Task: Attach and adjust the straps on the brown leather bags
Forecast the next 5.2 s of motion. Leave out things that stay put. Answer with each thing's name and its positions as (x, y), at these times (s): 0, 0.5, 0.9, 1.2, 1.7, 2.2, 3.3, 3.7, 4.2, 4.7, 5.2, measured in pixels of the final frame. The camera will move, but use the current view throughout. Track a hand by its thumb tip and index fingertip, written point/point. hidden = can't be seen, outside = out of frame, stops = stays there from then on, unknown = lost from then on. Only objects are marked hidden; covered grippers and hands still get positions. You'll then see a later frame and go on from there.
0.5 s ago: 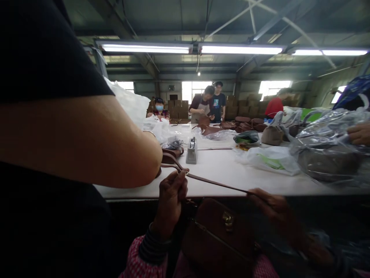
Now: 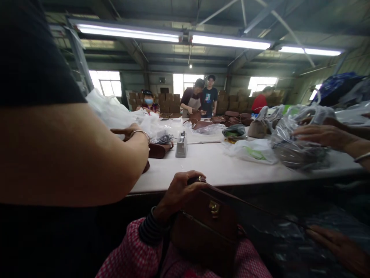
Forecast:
brown leather bag with gold clasp and strap: (205, 230) (219, 227) (210, 233) (219, 233) (253, 230) (223, 248) (191, 240) (187, 240) (187, 234) (190, 226) (195, 224)
left hand: (210, 185)/(210, 184) (229, 183)/(228, 180) (211, 199)/(210, 198) (209, 198)/(208, 203) unknown

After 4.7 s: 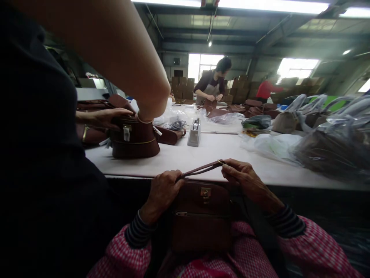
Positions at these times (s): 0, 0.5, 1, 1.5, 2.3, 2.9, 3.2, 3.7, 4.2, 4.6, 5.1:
brown leather bag with gold clasp and strap: (201, 216) (207, 216) (206, 216) (207, 217) (214, 217) stops
left hand: (183, 179)/(183, 181) (201, 175)/(197, 179) (198, 182)/(201, 178) (197, 178)/(194, 171) (198, 180)/(193, 176) (193, 182)/(191, 185) (193, 182)/(192, 182) (201, 175)/(196, 186) (196, 179)/(192, 188) stops
right hand: (222, 166)/(219, 169) (228, 169)/(227, 168) (226, 170)/(229, 176) (201, 182)/(197, 181) (201, 185)/(198, 185) (201, 184)/(199, 185) (201, 183)/(199, 184) (200, 186)/(197, 185) (200, 185)/(197, 186) (200, 185)/(197, 186) (197, 181)/(197, 185)

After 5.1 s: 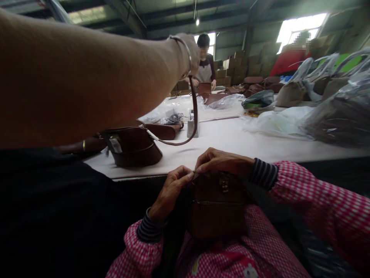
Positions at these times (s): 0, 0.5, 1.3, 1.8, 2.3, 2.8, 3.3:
brown leather bag with gold clasp and strap: (219, 207) (219, 210) (220, 207) (220, 204) (221, 205) (219, 207) (223, 199)
left hand: (195, 173)/(194, 179) (199, 178)/(196, 184) (222, 168)/(213, 156) (218, 171)/(214, 167) (220, 175)/(221, 174) (216, 174)/(214, 173) (215, 180)/(213, 179)
right hand: (198, 173)/(199, 177) (206, 170)/(201, 167) (214, 167)/(213, 167) (250, 191)/(233, 173) (248, 173)/(242, 170) (252, 176)/(250, 172) (254, 182)/(256, 192)

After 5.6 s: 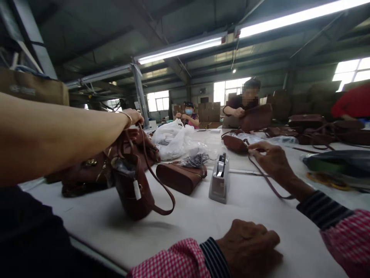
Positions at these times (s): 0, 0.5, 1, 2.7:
brown leather bag with gold clasp and strap: (180, 177) (174, 178) (185, 152) hidden
left hand: (284, 261)/(270, 250) (263, 240)/(264, 233) (276, 255)/(273, 254) (180, 171)/(178, 168)
right hand: (249, 151)/(247, 149) (177, 186)/(178, 175) (189, 154)/(191, 153) unknown

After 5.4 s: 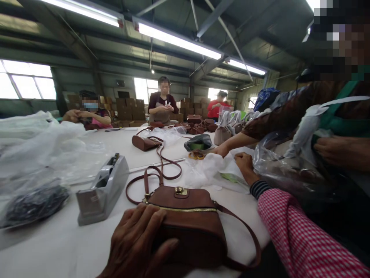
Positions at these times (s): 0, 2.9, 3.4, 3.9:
brown leather bag with gold clasp and strap: (185, 224) (182, 229) (172, 242) (163, 255)
left hand: (172, 232)/(167, 214) (181, 241)/(165, 226) unknown
right hand: (232, 152)/(233, 154) (199, 153)/(202, 155) (82, 160)/(90, 157) (79, 172)/(80, 164)

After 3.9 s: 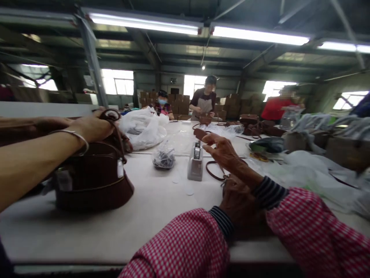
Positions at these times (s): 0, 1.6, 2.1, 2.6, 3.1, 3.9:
brown leather bag with gold clasp and strap: (251, 216) hidden outside outside hidden hidden
left hand: (267, 207)/(258, 189) outside/(287, 255) outside unknown

